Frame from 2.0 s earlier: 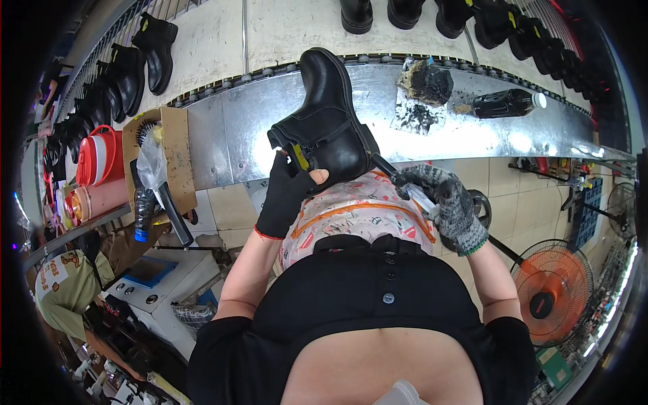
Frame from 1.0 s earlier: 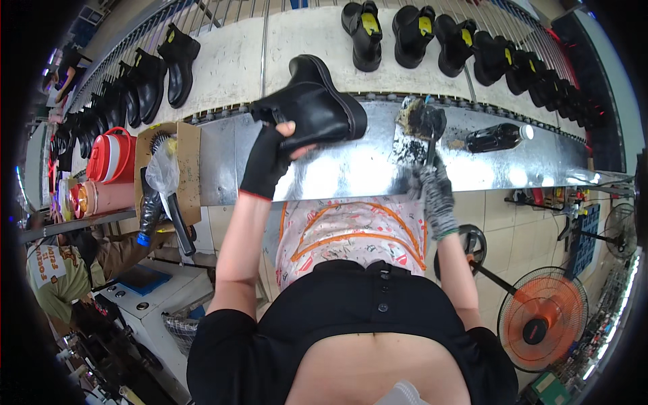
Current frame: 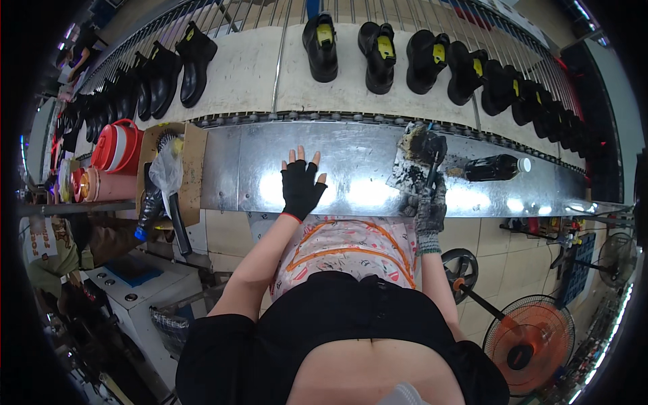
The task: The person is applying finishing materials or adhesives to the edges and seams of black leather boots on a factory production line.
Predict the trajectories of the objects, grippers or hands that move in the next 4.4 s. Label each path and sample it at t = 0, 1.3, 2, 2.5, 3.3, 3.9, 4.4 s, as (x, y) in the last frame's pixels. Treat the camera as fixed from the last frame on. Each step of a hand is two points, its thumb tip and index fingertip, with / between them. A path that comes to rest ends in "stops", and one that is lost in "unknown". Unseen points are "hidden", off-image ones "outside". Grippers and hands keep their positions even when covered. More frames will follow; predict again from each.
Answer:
black leather ankle boot: (378, 57) (378, 57) (378, 57) (378, 57) (395, 62) (335, 114) (318, 135)
black-handled applicator brush: (433, 172) (436, 181) (437, 178) (438, 178) (428, 179) (427, 192) (430, 183)
grey knit work glove: (430, 213) (434, 210) (436, 209) (436, 209) (430, 210) (427, 225) (431, 223)
left hand: (324, 174)/(316, 151) (315, 174)/(308, 154) (318, 172)/(310, 152) (323, 167)/(313, 146) (382, 60)/(395, 49) (324, 120)/(309, 100) (315, 148)/(291, 133)
right hand: (423, 189)/(436, 174) (423, 192)/(426, 186) (425, 187)/(431, 182) (427, 185)/(434, 183) (419, 187)/(422, 186) (423, 197)/(435, 185) (426, 194)/(431, 188)

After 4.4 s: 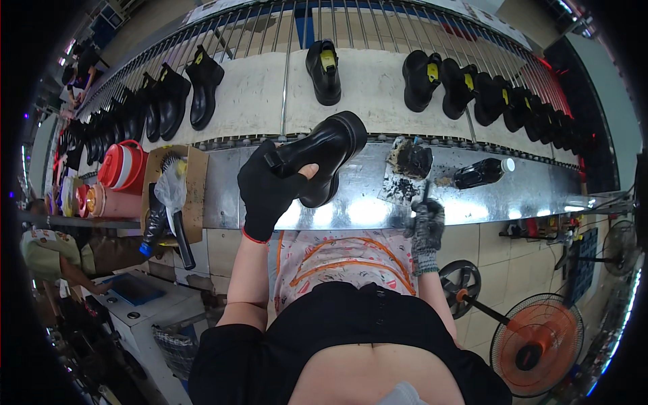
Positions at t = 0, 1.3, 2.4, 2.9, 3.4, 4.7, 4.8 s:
black leather ankle boot: (317, 155) (319, 156) (416, 74) (397, 77) (391, 71) stops
black-handled applicator brush: (424, 195) (375, 178) (428, 191) (426, 195) (423, 190) (443, 187) (443, 187)
grey knit work glove: (427, 233) (419, 223) (415, 219) (415, 224) (425, 223) (380, 223) (373, 218)
left hand: (314, 167)/(293, 154) (314, 171)/(294, 158) (391, 80)/(396, 59) (381, 90)/(392, 68) (335, 186)/(332, 162) (359, 166)/(353, 170) (348, 163)/(342, 166)
right hand: (421, 206)/(426, 200) (392, 219)/(381, 188) (414, 196)/(416, 193) (409, 199)/(415, 194) (414, 201)/(420, 196) (357, 198)/(351, 182) (358, 198)/(348, 185)

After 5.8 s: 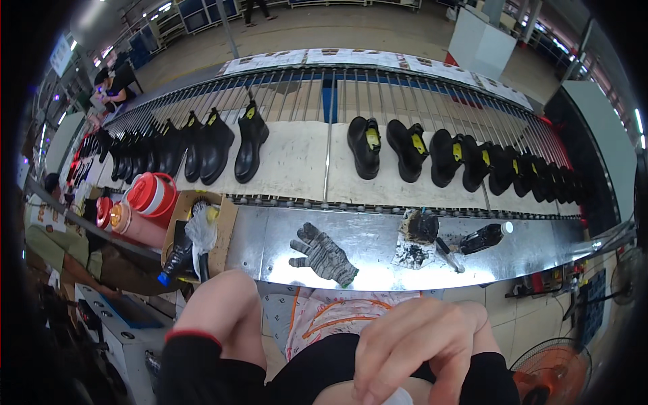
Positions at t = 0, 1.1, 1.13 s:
left hand: outside (351, 301)/(356, 289) (351, 300)/(356, 289)
right hand: (438, 397)/(371, 386) (368, 324)/(360, 313) (365, 330)/(355, 319)

